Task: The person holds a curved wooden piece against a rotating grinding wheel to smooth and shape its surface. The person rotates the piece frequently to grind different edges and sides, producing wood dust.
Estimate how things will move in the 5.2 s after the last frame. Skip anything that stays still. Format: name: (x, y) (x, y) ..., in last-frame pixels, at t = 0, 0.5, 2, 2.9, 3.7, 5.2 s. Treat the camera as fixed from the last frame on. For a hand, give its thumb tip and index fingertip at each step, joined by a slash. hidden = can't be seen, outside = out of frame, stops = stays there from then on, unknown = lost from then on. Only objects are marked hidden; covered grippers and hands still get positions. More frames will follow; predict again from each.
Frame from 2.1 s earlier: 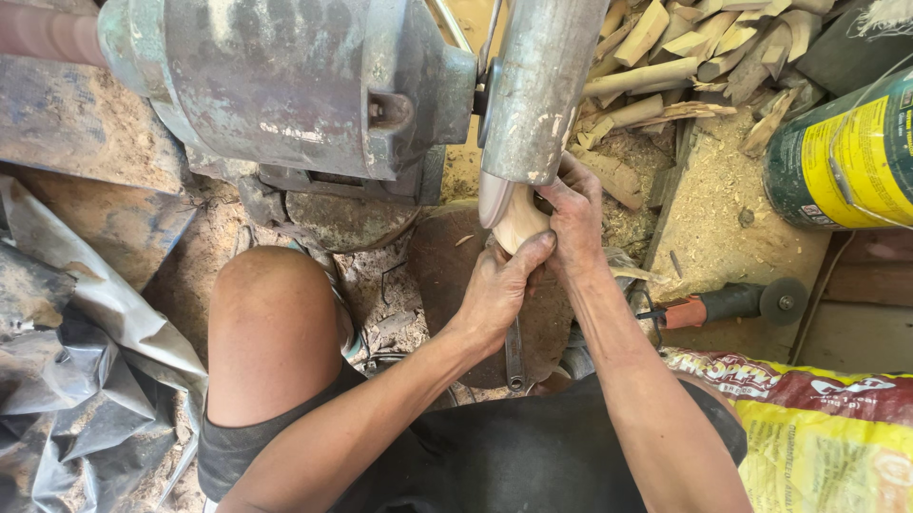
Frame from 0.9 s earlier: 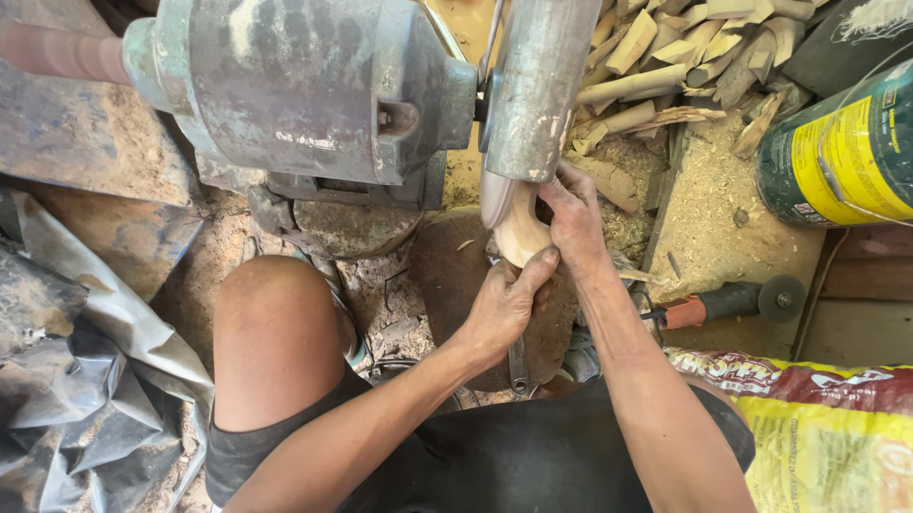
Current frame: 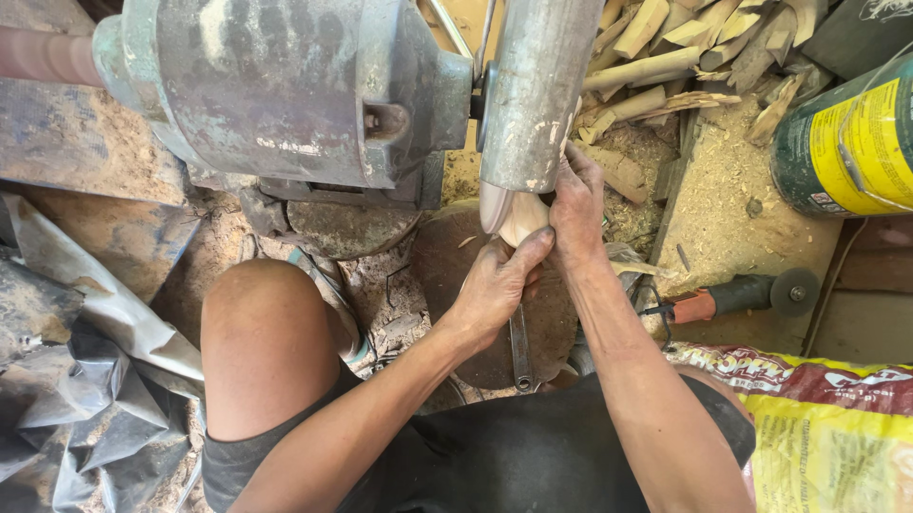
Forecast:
curved pale wooden handle piece: (524, 211) (518, 233) (519, 257) (528, 218) (567, 208) (533, 215)
left hand: (545, 233)/(544, 262) (549, 263)/(549, 292) (563, 291)/(563, 326) (549, 243)/(553, 262) (580, 314)/(572, 278) (554, 234)/(555, 257)
right hand: (548, 150)/(527, 146) (530, 180)/(512, 175) (523, 208)/(504, 207) (556, 160)/(543, 152) (605, 189)/(579, 182) (546, 159)/(526, 148)

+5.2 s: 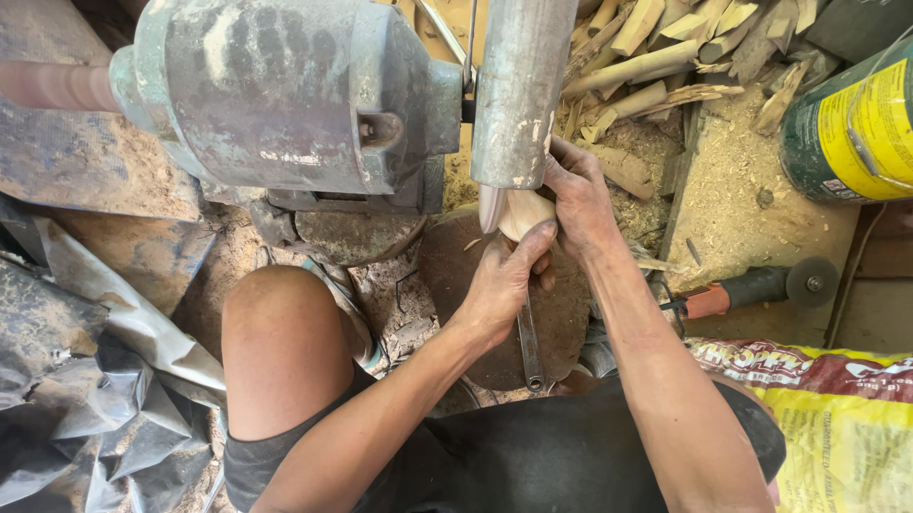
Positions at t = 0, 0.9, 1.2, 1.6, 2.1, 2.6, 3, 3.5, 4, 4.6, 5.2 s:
curved pale wooden handle piece: (525, 208) (512, 230) (516, 223) (523, 211) (514, 231) (511, 250) (507, 244) (515, 211) (572, 213) (554, 248) (575, 261)
left hand: (546, 226)/(549, 250) (547, 261)/(549, 288) (545, 245)/(548, 273) (545, 229)/(545, 254) (548, 259)/(551, 282) (559, 295)/(562, 316) (547, 281)/(554, 298) (539, 237)/(541, 252) (555, 327)/(552, 290) (546, 334)/(525, 288) (530, 331)/(522, 281)
right hand: (534, 152)/(516, 142) (518, 188)/(500, 183) (525, 174)/(506, 166) (534, 154)/(515, 146) (520, 183)/(502, 177) (517, 219)/(500, 218) (514, 203)/(495, 197) (528, 158)/(513, 152) (601, 209)/(580, 187) (596, 241)/(545, 215) (616, 237)/(583, 207)

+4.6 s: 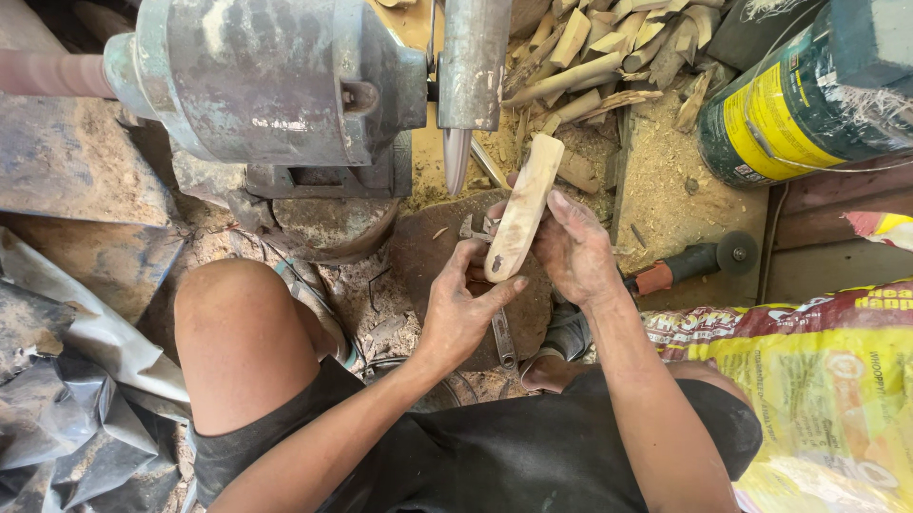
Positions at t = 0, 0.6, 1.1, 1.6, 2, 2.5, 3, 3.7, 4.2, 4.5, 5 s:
curved pale wooden handle piece: (524, 207) (542, 220) (548, 226) (544, 234) (532, 226) (522, 182) (508, 151) (503, 131) (510, 126) (506, 140) (515, 165)
left hand: (523, 284)/(500, 250) (508, 284)/(497, 246) (491, 279)/(499, 253) (511, 294)/(508, 256) (496, 273)/(511, 254) (513, 263)/(512, 233) (499, 203)/(506, 223) (500, 193)/(509, 211) (500, 188)/(507, 206) (509, 198)/(514, 213) (534, 272)/(515, 241)
right hand: (559, 191)/(514, 179) (575, 195)/(545, 175) (583, 191)/(548, 184) (570, 196)/(549, 187) (558, 197)/(546, 180) (527, 198)/(515, 179) (505, 166)/(503, 148) (492, 160)/(489, 138) (499, 151)/(496, 131) (495, 159)/(484, 143) (525, 192)/(511, 169)

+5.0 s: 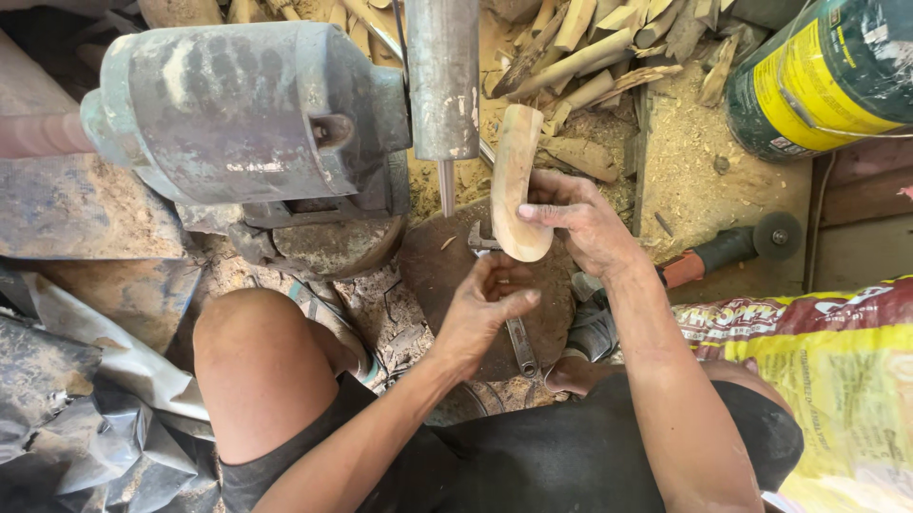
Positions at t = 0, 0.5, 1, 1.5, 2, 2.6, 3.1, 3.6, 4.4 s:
curved pale wooden handle piece: (514, 182) (526, 232) (475, 261) (469, 247) (472, 227) (482, 217) (474, 232) (473, 236) (495, 217)
left hand: (538, 300)/(520, 261) (529, 305)/(508, 273) (508, 322)/(486, 282) (502, 304)/(483, 283) (504, 265)/(480, 239) (504, 239)/(489, 238) (504, 269)/(486, 252) (505, 275)/(492, 258) (512, 257)/(488, 230)
right hand: (524, 213)/(510, 186) (540, 221)/(540, 170) (485, 249)/(483, 189) (474, 226)/(472, 175) (479, 181)/(474, 134) (489, 156)/(482, 117) (479, 186)/(485, 141) (478, 190)/(480, 142) (514, 155)/(506, 127)

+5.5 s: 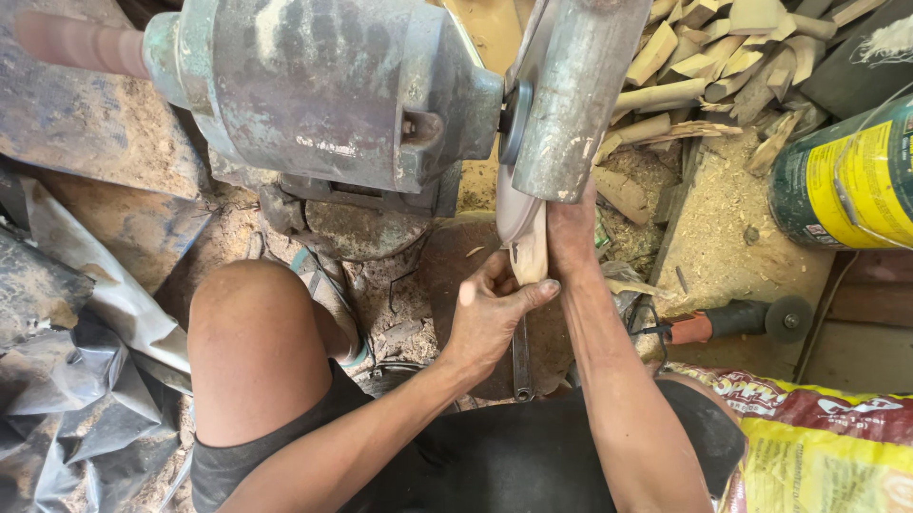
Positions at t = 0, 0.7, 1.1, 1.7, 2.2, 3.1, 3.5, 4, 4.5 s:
curved pale wooden handle piece: (532, 242) (531, 236) (565, 238) (531, 247) (535, 245) (536, 243) (533, 243) (539, 234) (571, 237)
left hand: (552, 289)/(539, 249) (549, 260)/(539, 240) (579, 301)/(558, 263) (549, 299)/(541, 258) (552, 276)/(545, 245) (553, 277)/(548, 243) (553, 278)/(546, 245) (553, 252)/(548, 241) (576, 308)/(565, 270)
right hand: (549, 164)/(536, 159) (541, 157)/(538, 154) (594, 180)/(565, 179) (554, 181)/(539, 179) (558, 168)/(541, 168) (564, 158)/(548, 156) (561, 159)/(541, 161) (564, 165)/(545, 170) (594, 178)/(559, 188)

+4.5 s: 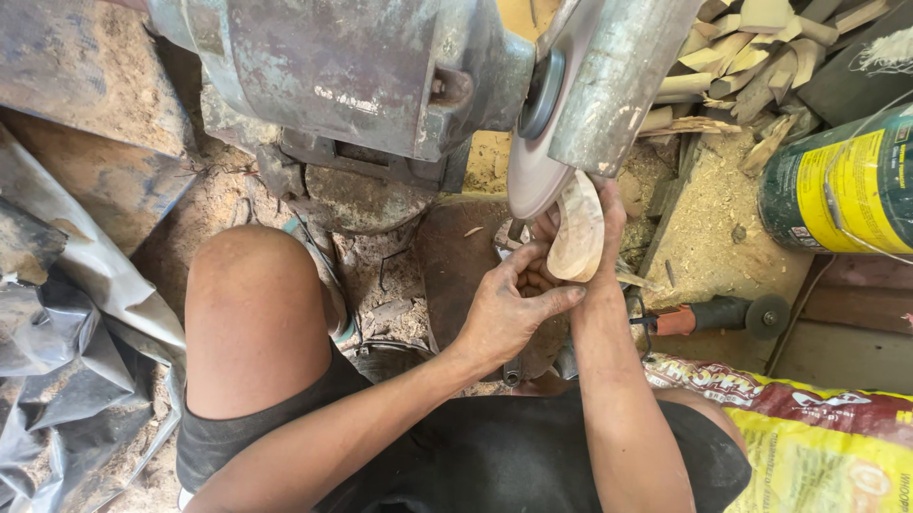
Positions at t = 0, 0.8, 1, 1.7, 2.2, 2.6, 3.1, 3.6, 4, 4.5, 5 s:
curved pale wooden handle piece: (578, 225) (546, 235) (544, 234) (545, 240) (547, 231) (551, 225) (553, 218) (570, 249) (560, 280) (535, 261) (546, 242)
left hand: (581, 295)/(570, 258) (567, 280)/(558, 246) (565, 271)/(558, 237) (563, 288)/(556, 250) (567, 266)/(560, 236) (562, 242)/(557, 221) (562, 231)/(556, 219) (535, 281)/(517, 218) (523, 281)/(530, 229) (517, 284)/(508, 230) (526, 260)/(517, 212)
right hand: (604, 167)/(566, 174) (575, 169)/(548, 175) (574, 160)/(546, 165) (572, 179)/(558, 172) (567, 168)/(548, 171) (569, 147)/(551, 153) (568, 146)/(551, 153) (572, 204)/(551, 216) (570, 237)/(548, 250) (577, 243)/(562, 229) (584, 236)/(565, 214)

